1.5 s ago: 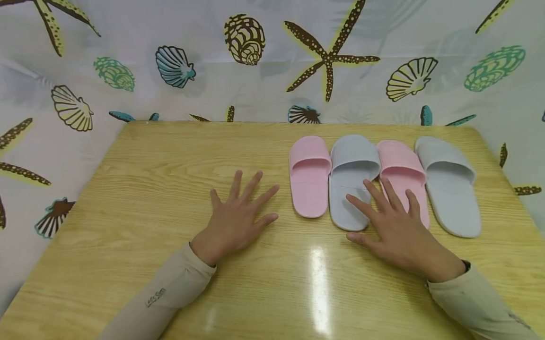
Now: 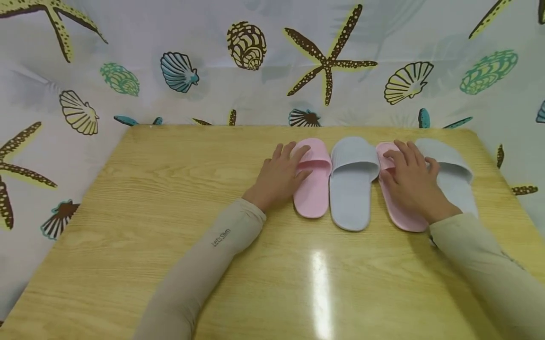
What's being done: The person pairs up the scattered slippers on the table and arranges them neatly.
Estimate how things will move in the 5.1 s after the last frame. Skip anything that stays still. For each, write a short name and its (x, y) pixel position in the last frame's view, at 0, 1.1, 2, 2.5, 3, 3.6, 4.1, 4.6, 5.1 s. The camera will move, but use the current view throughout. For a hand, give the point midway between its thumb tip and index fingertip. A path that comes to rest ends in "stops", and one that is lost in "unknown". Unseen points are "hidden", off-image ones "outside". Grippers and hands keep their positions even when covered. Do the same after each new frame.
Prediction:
pink slipper: (312, 178) (312, 178) (311, 184) (309, 195) (304, 199) (292, 207) (289, 206) (289, 207) (285, 209)
pink slipper: (401, 187) (403, 187) (402, 190) (404, 199) (406, 203) (404, 212) (399, 213) (386, 220) (366, 223)
left hand: (311, 160) (315, 158) (316, 162) (310, 170) (306, 174) (293, 181) (290, 179) (289, 180) (286, 183)
right hand: (382, 163) (384, 164) (385, 166) (391, 171) (394, 175) (393, 181) (388, 184) (377, 191) (357, 193)

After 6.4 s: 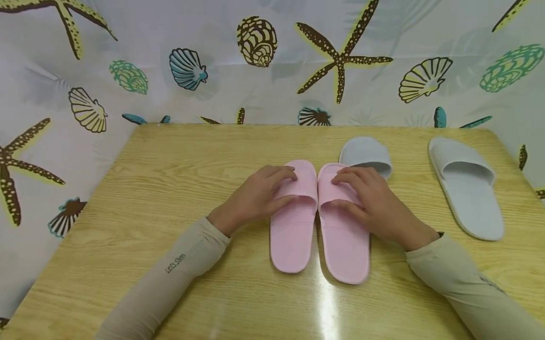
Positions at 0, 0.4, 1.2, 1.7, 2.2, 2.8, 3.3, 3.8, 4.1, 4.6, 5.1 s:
pink slipper: (294, 215) (287, 215) (268, 212) (250, 210) (246, 203) (239, 194) (235, 185) (233, 175) (232, 170) (230, 162) (229, 159)
pink slipper: (343, 223) (336, 222) (317, 220) (297, 215) (292, 206) (283, 194) (278, 183) (274, 172) (272, 169) (267, 162) (265, 160)
left hand: (296, 188) (290, 189) (274, 183) (258, 181) (253, 177) (244, 170) (239, 162) (236, 153) (236, 149) (233, 141) (233, 138)
right hand: (333, 192) (326, 192) (304, 190) (283, 188) (276, 180) (265, 171) (259, 163) (256, 153) (255, 150) (255, 143) (256, 142)

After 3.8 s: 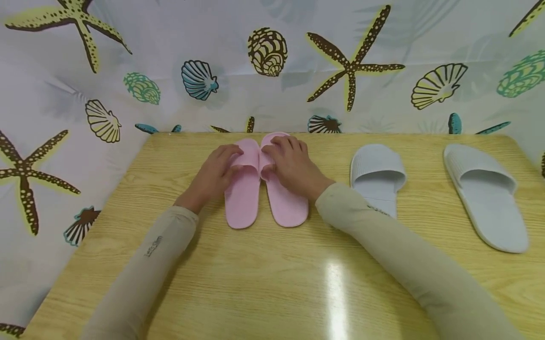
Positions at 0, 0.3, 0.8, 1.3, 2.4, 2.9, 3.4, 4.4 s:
pink slipper: (244, 183) (242, 178) (241, 170) (239, 166) stops
pink slipper: (284, 180) (282, 176) (277, 170) (275, 167) stops
left hand: (246, 160) (246, 156) (243, 149) (242, 146) (247, 145) (247, 144) (241, 146) (261, 188)
right hand: (266, 160) (265, 157) (265, 151) (266, 150) (267, 149) (267, 147) (274, 141) (292, 182)

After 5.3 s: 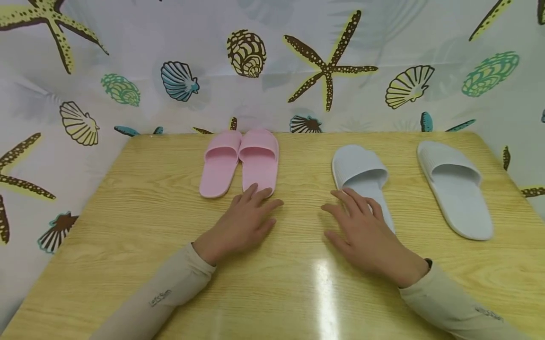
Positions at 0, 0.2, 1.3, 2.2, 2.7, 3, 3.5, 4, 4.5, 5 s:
light gray slipper: (364, 192) (364, 192) (364, 192) (364, 192) (365, 194) (365, 194) (365, 194) (368, 200) (362, 201) (362, 207)
light gray slipper: (456, 189) (456, 189) (456, 189) (456, 189) (457, 190) (456, 190) (453, 191) (445, 196) (436, 201) (418, 209)
left hand: (279, 209) (283, 206) (331, 187) (357, 170) (362, 172) (364, 171) (362, 168) (364, 170) (364, 171) (362, 177)
right hand: (323, 217) (338, 210) (430, 166) (434, 153) (435, 156) (435, 156) (435, 155) (428, 163) (425, 168) (407, 176)

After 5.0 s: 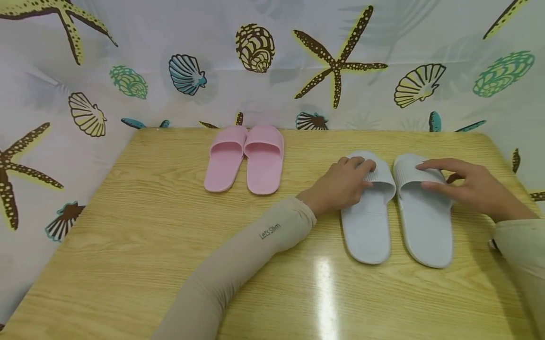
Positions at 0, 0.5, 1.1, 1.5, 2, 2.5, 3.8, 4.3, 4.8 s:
light gray slipper: (367, 206) (365, 207) (367, 207) (364, 209) (356, 217) (347, 224) (322, 247) (311, 246) (306, 243)
light gray slipper: (424, 209) (420, 211) (419, 211) (417, 213) (410, 221) (404, 229) (384, 251) (373, 250) (366, 246)
left hand: (369, 176) (368, 177) (369, 177) (367, 179) (364, 188) (358, 193) (334, 215) (323, 214) (316, 211)
right hand: (414, 176) (407, 178) (406, 177) (405, 180) (400, 187) (393, 194) (372, 217) (361, 216) (356, 214)

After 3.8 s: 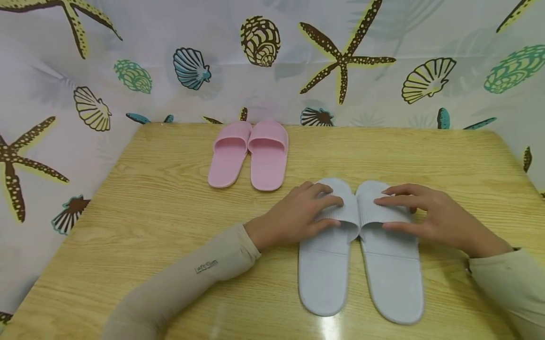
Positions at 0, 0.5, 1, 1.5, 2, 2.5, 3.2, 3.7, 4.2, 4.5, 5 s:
light gray slipper: (326, 245) (315, 243) (310, 240) (304, 237) (301, 233) (298, 217) (301, 198) (304, 190) (306, 183) (307, 178) (307, 175)
light gray slipper: (390, 249) (378, 247) (372, 244) (365, 241) (361, 238) (357, 221) (354, 202) (355, 194) (356, 186) (357, 183) (357, 179)
left hand: (339, 213) (328, 211) (321, 208) (314, 206) (312, 202) (307, 188) (310, 171) (312, 164) (313, 157) (314, 155) (314, 151)
right hand: (377, 214) (366, 213) (361, 211) (354, 209) (350, 206) (345, 191) (343, 173) (344, 166) (345, 159) (346, 156) (346, 152)

